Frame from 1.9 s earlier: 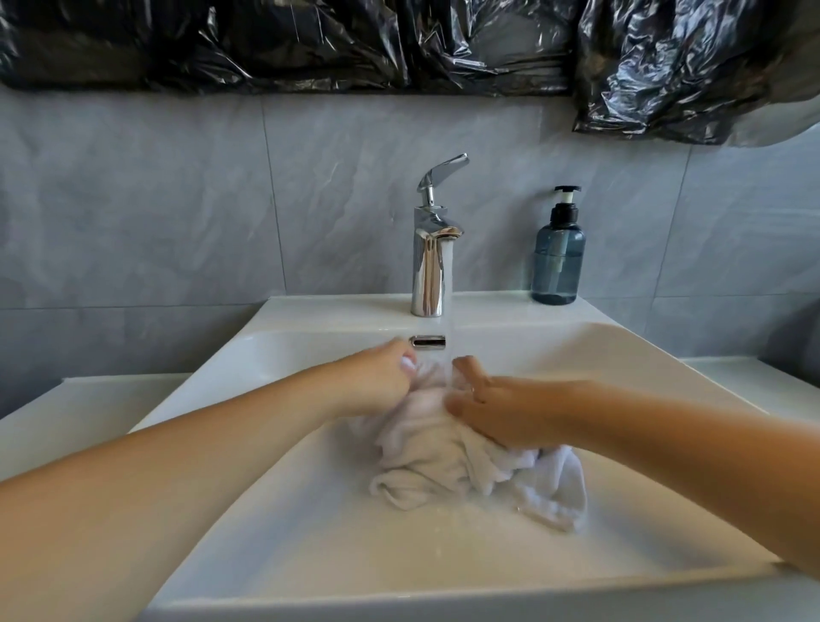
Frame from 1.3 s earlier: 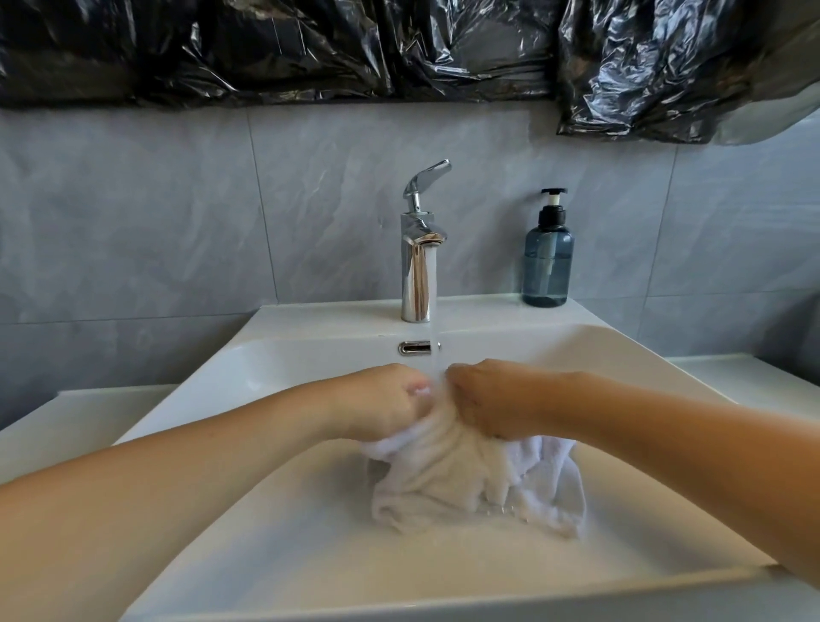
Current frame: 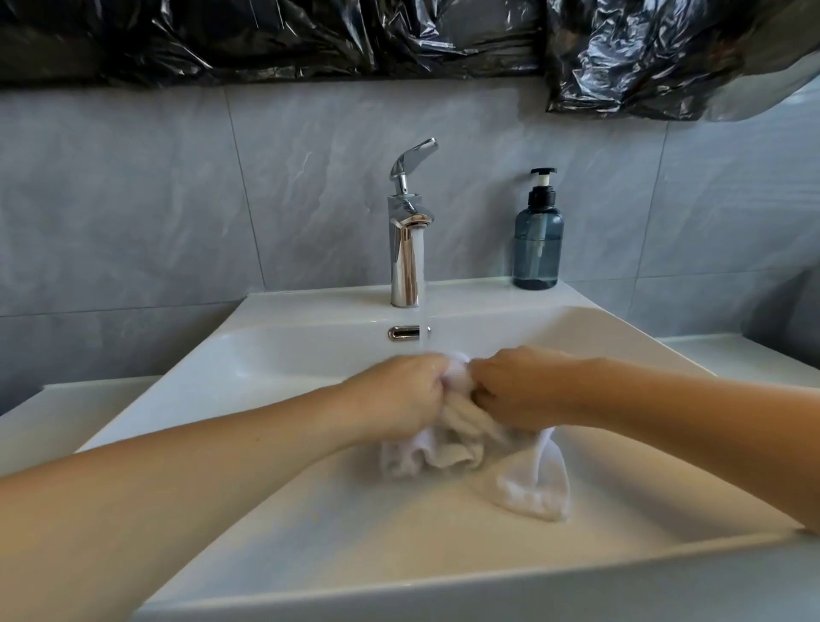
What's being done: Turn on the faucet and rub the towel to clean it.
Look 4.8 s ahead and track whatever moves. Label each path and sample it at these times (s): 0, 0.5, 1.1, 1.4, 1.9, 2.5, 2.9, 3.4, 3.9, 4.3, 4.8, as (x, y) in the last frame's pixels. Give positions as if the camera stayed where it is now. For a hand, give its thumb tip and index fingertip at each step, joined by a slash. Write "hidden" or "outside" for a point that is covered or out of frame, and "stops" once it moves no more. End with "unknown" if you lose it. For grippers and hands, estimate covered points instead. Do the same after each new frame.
white towel with orange lettering: (464, 433) (436, 453) (422, 438) (420, 433) (407, 420) (412, 433) (411, 418) (402, 412) (434, 402) (452, 427) (434, 411)
left hand: (436, 380)/(447, 401) (427, 385)/(427, 399) (407, 413)/(377, 391) (397, 378)/(370, 368) (390, 386)/(381, 366) (383, 396)/(393, 400) (384, 375)/(377, 373) (328, 418)/(345, 402) (401, 403)/(397, 411) (386, 397)/(391, 402) (380, 400)/(381, 411)
right hand: (470, 391)/(486, 392) (453, 385)/(475, 394) (433, 401)/(436, 391) (450, 426)/(449, 384) (446, 432)/(443, 389) (433, 394)/(460, 401) (437, 378)/(461, 385) (433, 393)/(428, 380) (444, 418)/(420, 361) (436, 389)/(447, 398) (451, 393)/(469, 403)

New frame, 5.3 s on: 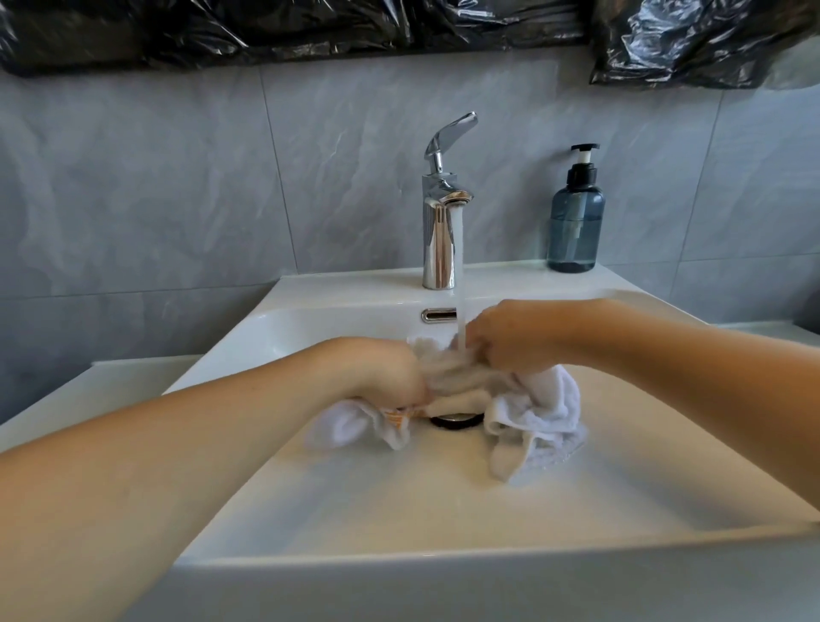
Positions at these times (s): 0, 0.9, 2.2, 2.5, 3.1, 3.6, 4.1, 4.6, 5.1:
white towel with orange lettering: (474, 391) (494, 426) (488, 424) (496, 433) (502, 424) (490, 437) stops
left hand: (414, 407)/(410, 410) (422, 383)/(422, 391) (415, 370)/(409, 384) (406, 367)/(406, 377) (469, 375)/(436, 387) (428, 365)/(424, 369) (458, 383)/(450, 389) (446, 379)/(438, 387) (450, 379)/(440, 385)
right hand: (488, 349)/(453, 352) (459, 376)/(473, 389) (463, 375)/(481, 383) (454, 379)/(481, 387) (485, 372)/(495, 385) (485, 375)/(487, 387) (500, 367)/(498, 378) (492, 379)/(497, 385) (500, 361)/(514, 363)

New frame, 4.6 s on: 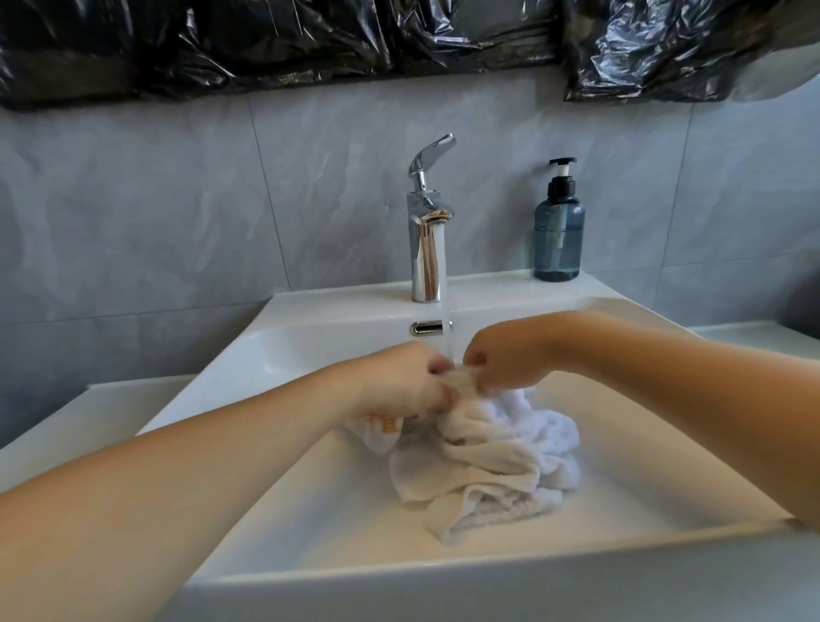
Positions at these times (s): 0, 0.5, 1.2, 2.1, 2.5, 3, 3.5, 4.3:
white towel with orange lettering: (479, 449) (478, 448) (472, 440) (459, 431) (450, 373) (480, 378) (486, 408) (490, 407)
left hand: (435, 390)/(427, 399) (438, 391)/(429, 397) (452, 375)/(429, 377) (410, 419)/(395, 403) (380, 264)/(360, 258) (400, 286)/(396, 272) (427, 296)/(429, 290) (456, 308)/(467, 310)
right hand: (479, 389)/(484, 395) (488, 371)/(501, 373) (493, 353)/(484, 354) (468, 351)/(474, 348) (531, 285)/(582, 311) (521, 266)/(519, 281) (444, 298)/(448, 309) (466, 263)/(466, 269)

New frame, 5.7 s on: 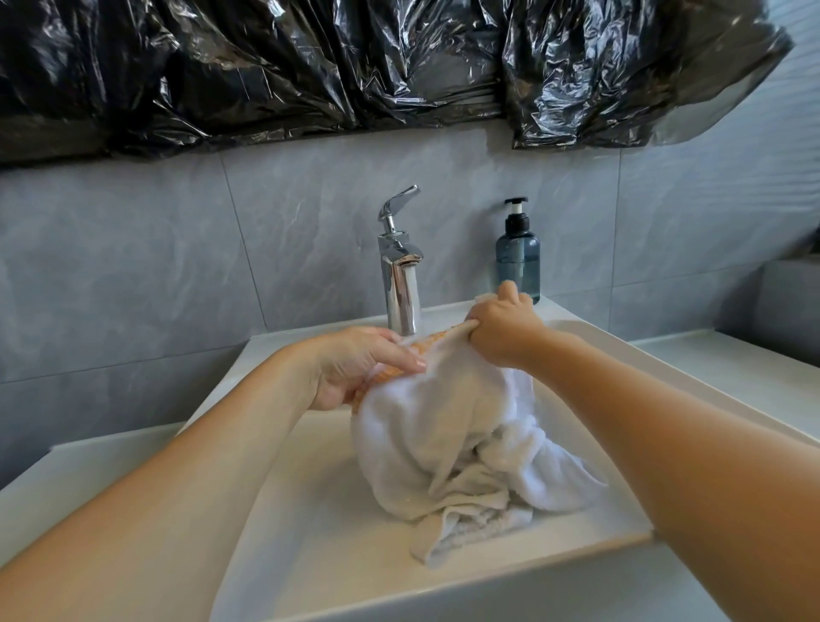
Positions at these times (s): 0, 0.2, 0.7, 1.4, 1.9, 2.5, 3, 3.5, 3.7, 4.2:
white towel with orange lettering: (455, 436) (456, 435) (473, 416) stops
left hand: (429, 375)/(428, 356) (402, 444)/(404, 387) (410, 362)/(421, 346) (403, 349)/(401, 362) (417, 354)/(416, 359) (427, 324)/(435, 323) (407, 308)/(422, 327) (399, 318)/(411, 321) (402, 322)/(418, 324) (406, 318)/(424, 324)
right hand: (477, 326)/(465, 334) (499, 315)/(491, 308) (502, 305)/(494, 317) (516, 306)/(499, 312) (469, 316)/(474, 323) (490, 294)/(489, 297) (482, 293)/(477, 298) (480, 293)/(476, 300) (480, 294)/(476, 300) (480, 289)/(473, 293)

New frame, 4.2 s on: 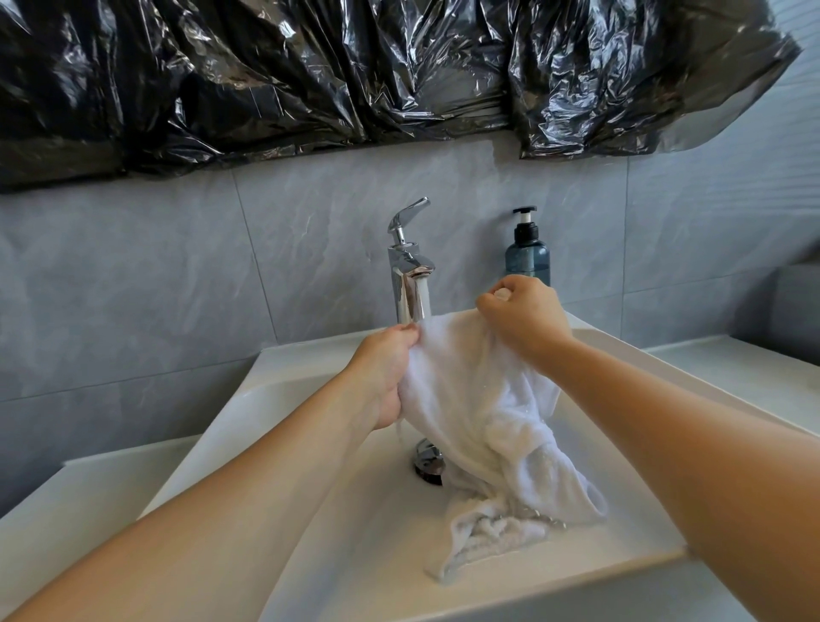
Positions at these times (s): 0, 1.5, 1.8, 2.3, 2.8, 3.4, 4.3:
white towel with orange lettering: (493, 430) (444, 434) (438, 430) (444, 429) (466, 427) (455, 422) (478, 422)
left hand: (418, 330)/(436, 335) (394, 344)/(397, 354) (386, 333)/(381, 345) (409, 334)/(422, 342) (425, 369)/(412, 383) (426, 385)/(430, 373) (437, 389)/(441, 375)
right hand: (492, 299)/(485, 303) (448, 388)/(442, 380) (434, 377)/(439, 368) (454, 323)/(438, 331) (481, 305)/(483, 317) (460, 319)/(460, 329) (474, 286)/(483, 299)

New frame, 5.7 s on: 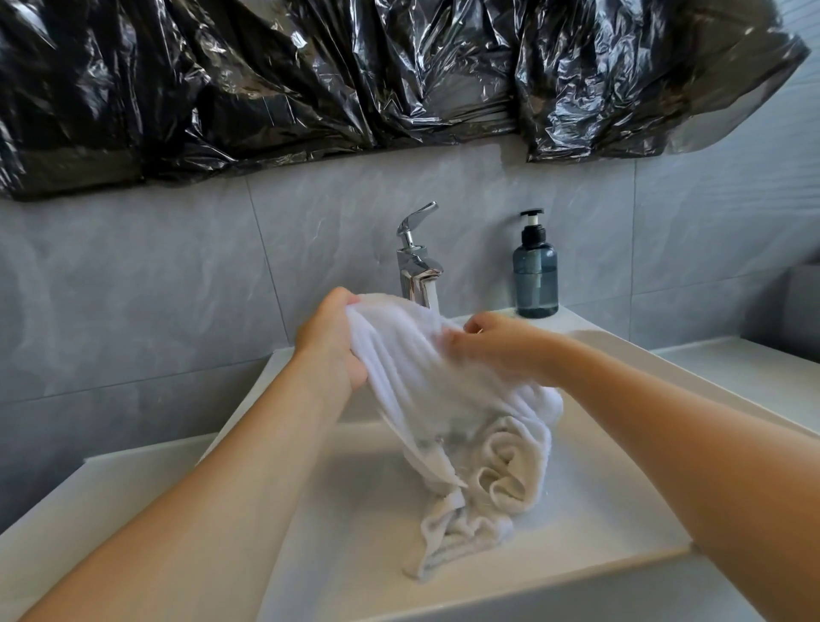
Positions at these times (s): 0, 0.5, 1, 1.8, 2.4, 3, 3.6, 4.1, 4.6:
white towel with orange lettering: (459, 423) (447, 431) (442, 443) (435, 438) (445, 443) (448, 442) (456, 436) (450, 434) (457, 428)
left hand: (368, 302)/(370, 309) (413, 327)/(403, 337) (390, 382)/(377, 384) (393, 357)/(378, 355) (426, 367)/(418, 357) (418, 356)/(423, 374) (441, 411)/(416, 391) (419, 319)/(417, 330) (442, 344)/(425, 329)
right hand: (439, 335)/(462, 350) (448, 329)/(443, 343) (448, 383)/(447, 354) (454, 317)/(434, 327) (457, 347)/(448, 337) (470, 320)/(450, 323) (454, 301)/(458, 323) (441, 368)/(446, 337) (470, 337)/(468, 336)

